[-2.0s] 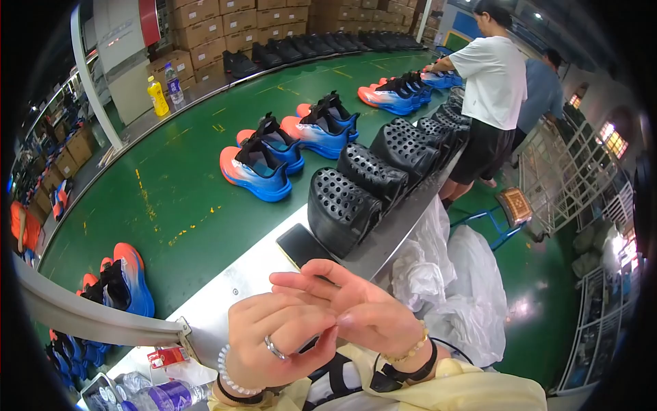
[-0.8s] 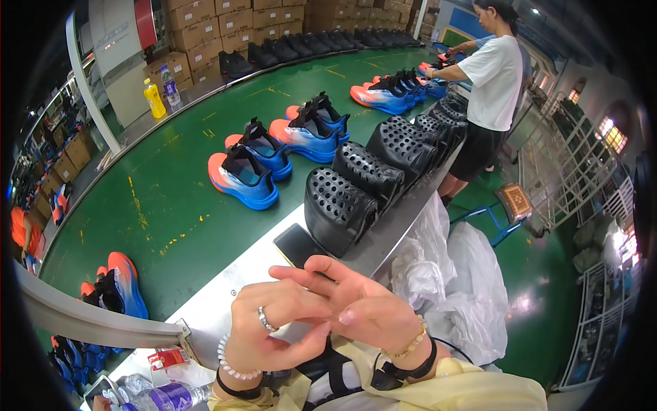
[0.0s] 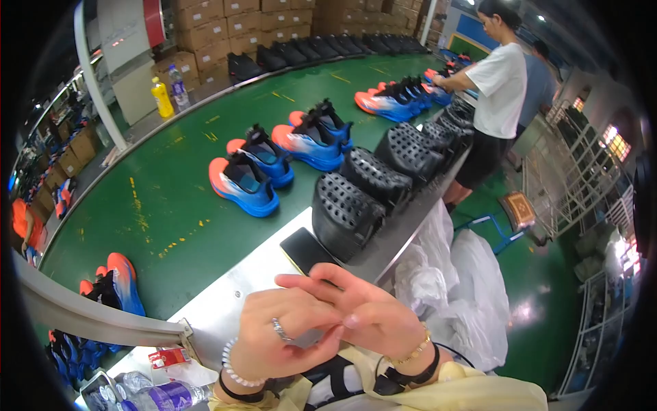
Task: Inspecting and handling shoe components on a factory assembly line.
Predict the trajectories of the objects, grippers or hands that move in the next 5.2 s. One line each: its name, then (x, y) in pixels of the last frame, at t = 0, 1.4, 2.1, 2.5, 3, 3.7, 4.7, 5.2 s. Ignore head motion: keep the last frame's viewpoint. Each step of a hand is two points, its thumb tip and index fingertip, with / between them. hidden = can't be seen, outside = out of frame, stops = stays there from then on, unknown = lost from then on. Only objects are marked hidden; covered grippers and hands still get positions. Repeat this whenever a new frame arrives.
blue and coral sneaker: (243, 188) (243, 188) (243, 188) (243, 188) (243, 188) (243, 188) (234, 208) (221, 211)
blue and coral sneaker: (263, 162) (263, 162) (263, 162) (263, 162) (263, 162) (246, 175) (256, 191) (256, 191)
black perforated shoe insert: hidden hidden hidden hidden hidden (454, 126) (334, 131) (227, 195)
left hand: (335, 323)/(333, 320) (361, 289)/(351, 277) (343, 307)/(341, 302) (354, 307)/(353, 299) (356, 305)/(358, 300) (242, 200)/(240, 169) (263, 234)/(225, 213) (260, 235)/(234, 223)
right hand: (346, 326)/(303, 274) (361, 295)/(327, 240) (354, 303)/(318, 250) (377, 323)/(323, 248) (371, 318)/(324, 261) (477, 206)/(472, 207) (360, 151)/(373, 145) (232, 206)/(246, 193)

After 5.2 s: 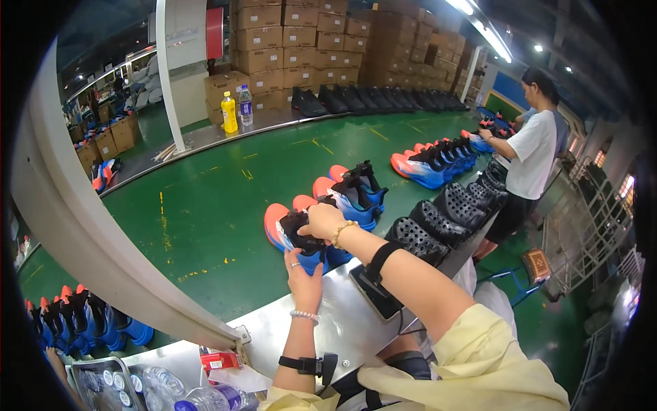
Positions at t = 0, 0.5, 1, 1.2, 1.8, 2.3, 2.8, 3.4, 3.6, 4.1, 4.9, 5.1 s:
blue and coral sneaker: (287, 237) (285, 236) (280, 247) (281, 244) (272, 245) (283, 226) (265, 246) stops
blue and coral sneaker: (312, 214) (312, 214) (312, 214) (312, 214) (312, 214) (312, 214) (303, 233) (295, 230) (291, 233) (294, 227) (300, 230) (300, 230)
blue and coral sneaker: (344, 206) (344, 206) (344, 206) (344, 206) (344, 206) (344, 206) (344, 206) (344, 206) (344, 206) (344, 206) (327, 224) (327, 224)
black perforated shoe insert: hidden hidden (469, 195) (469, 195) (469, 197) (441, 172) (306, 224) (300, 225) (295, 226) hidden hidden hidden
black perforated shoe insert: hidden hidden hidden hidden hidden hidden hidden hidden hidden (476, 192) (464, 201) (478, 182)
left hand: (320, 265)/(298, 250) (318, 266)/(305, 256) (271, 248)/(257, 231) (283, 246)/(270, 223) (267, 254)/(256, 230) (299, 241)/(289, 228) (330, 263)/(318, 250) (327, 263)/(315, 252) (324, 264)/(312, 256) (299, 252)/(288, 239) (333, 249)/(325, 237) (345, 253)/(328, 234)
right hand: (301, 235)/(314, 227) (290, 232)/(295, 230) (428, 205)/(420, 189) (482, 187)/(486, 179) (473, 212)/(480, 199) (458, 195)/(461, 172) (314, 237)/(322, 224) (301, 238)/(307, 233) (297, 235)/(295, 232) (331, 227)/(328, 228) (471, 212)/(480, 213) (483, 194)/(490, 193)

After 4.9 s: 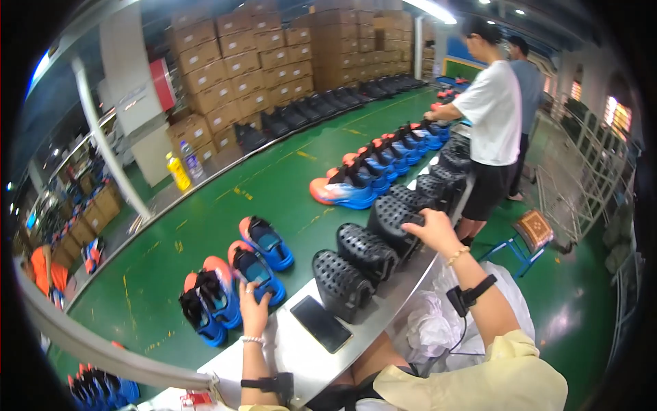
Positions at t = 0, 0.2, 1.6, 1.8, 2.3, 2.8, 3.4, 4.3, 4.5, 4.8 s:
blue and coral sneaker: (256, 273) (258, 272) (246, 273) (252, 278) (249, 285) (244, 285) (230, 288) stops
blue and coral sneaker: (266, 244) (266, 244) (266, 244) (266, 244) (266, 244) (266, 244) (258, 248) (269, 262) stops
black perforated shoe insert: (396, 214) (395, 196) (239, 266) hidden hidden hidden hidden hidden hidden hidden
black perforated shoe insert: hidden hidden (417, 196) (417, 196) (417, 196) (415, 194) (447, 161) (271, 256) stops
left hand: (268, 295)/(257, 285) (279, 297)/(259, 283) (260, 302)/(251, 290) (243, 285)/(225, 269) (244, 282)/(229, 272) (241, 283)/(227, 272) (274, 265)/(251, 247) (292, 283)/(277, 272) stops
right hand: (405, 226)/(424, 219) (401, 210)/(418, 201) (242, 285)/(251, 280) (295, 288)/(298, 277) (444, 188)/(448, 179) (424, 206)/(434, 188) (457, 178)/(461, 164) (279, 262)/(293, 246) (263, 261)/(272, 251) (272, 263)/(275, 261)

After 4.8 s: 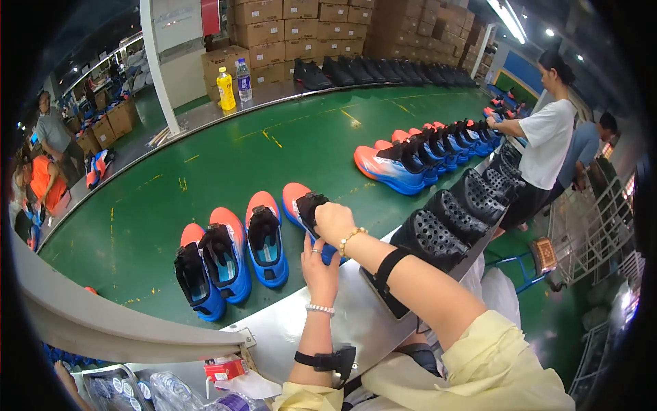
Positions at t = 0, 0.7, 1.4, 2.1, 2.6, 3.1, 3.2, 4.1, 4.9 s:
blue and coral sneaker: (309, 218) (307, 217) (296, 233) (304, 226) (304, 222) (291, 220) (288, 222) (279, 222) (273, 221)
left hand: (339, 252)/(326, 239) (336, 249)/(325, 238) (331, 253)/(318, 243) (330, 248)/(315, 236) (330, 245)/(314, 236) (313, 242)/(298, 231) (313, 242)/(298, 232) (301, 242)/(285, 231) (295, 241)/(280, 229)
right hand: (320, 222)/(324, 221) (308, 219)/(316, 220) (477, 327)/(441, 339) unknown

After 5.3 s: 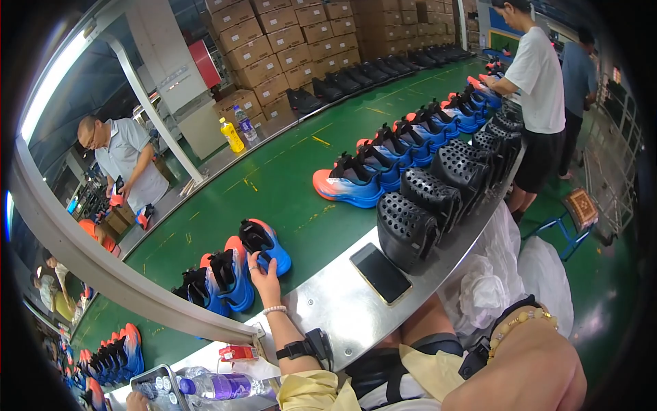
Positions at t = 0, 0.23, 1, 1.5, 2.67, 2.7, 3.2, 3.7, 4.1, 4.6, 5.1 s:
blue and coral sneaker: (265, 247) (265, 247) (261, 249) (259, 249) (247, 257) stops
blue and coral sneaker: (347, 187) (347, 187) (347, 187) (347, 187) (332, 204) (331, 208) (307, 224) (303, 223) (303, 221) (315, 222) (311, 224)
black perforated shoe insert: hidden hidden (454, 160) (454, 160) (463, 162) (464, 161) (335, 211) (312, 211) (311, 208) hidden hidden
black perforated shoe insert: hidden hidden hidden hidden hidden hidden hidden hidden hidden (474, 120) (472, 141)
left hand: (272, 260)/(258, 251) (272, 261)/(259, 251) (257, 264)/(251, 256) (260, 264)/(253, 255) (345, 213)/(333, 214) (341, 219)/(330, 220) (338, 241)/(309, 229) (340, 239)/(327, 230) (338, 241)/(325, 236) (304, 226)/(287, 211) (307, 230)/(294, 216)

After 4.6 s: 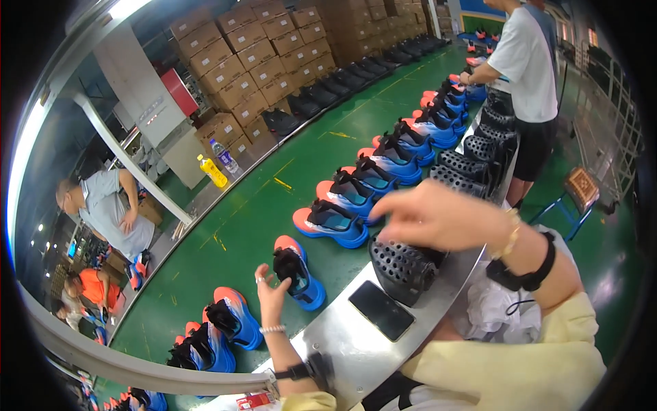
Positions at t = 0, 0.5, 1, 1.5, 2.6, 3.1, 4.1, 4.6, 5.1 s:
blue and coral sneaker: (298, 273) (294, 275) (288, 277) (275, 284) stops
blue and coral sneaker: (331, 224) (331, 224) (331, 224) (321, 228) (305, 253) (307, 251) (292, 259) stops
blue and coral sneaker: (348, 197) (348, 197) (348, 197) (348, 197) (348, 197) (348, 197) (348, 197) (333, 213) (327, 246)
black perforated shoe insert: (465, 164) (461, 160) (463, 160) (446, 129) (310, 247) (303, 245) hidden hidden hidden
black perforated shoe insert: hidden hidden hidden hidden hidden hidden (458, 167) (464, 171) (448, 144)
left hand: (287, 280)/(267, 267) (292, 280)/(276, 268) (285, 282)/(271, 272) (349, 244)/(334, 232) (341, 276)/(324, 268) (340, 272)/(324, 265) (310, 272)/(290, 266) (356, 222)/(342, 213) (347, 264)/(324, 254)
right hand: (384, 239)/(383, 223) (470, 165)/(472, 152) (474, 174)/(480, 156) (469, 150)/(466, 127) (323, 255)/(325, 249) (307, 252)/(320, 249) (379, 210)/(377, 208) (468, 179)/(481, 175) (456, 162)/(468, 153)

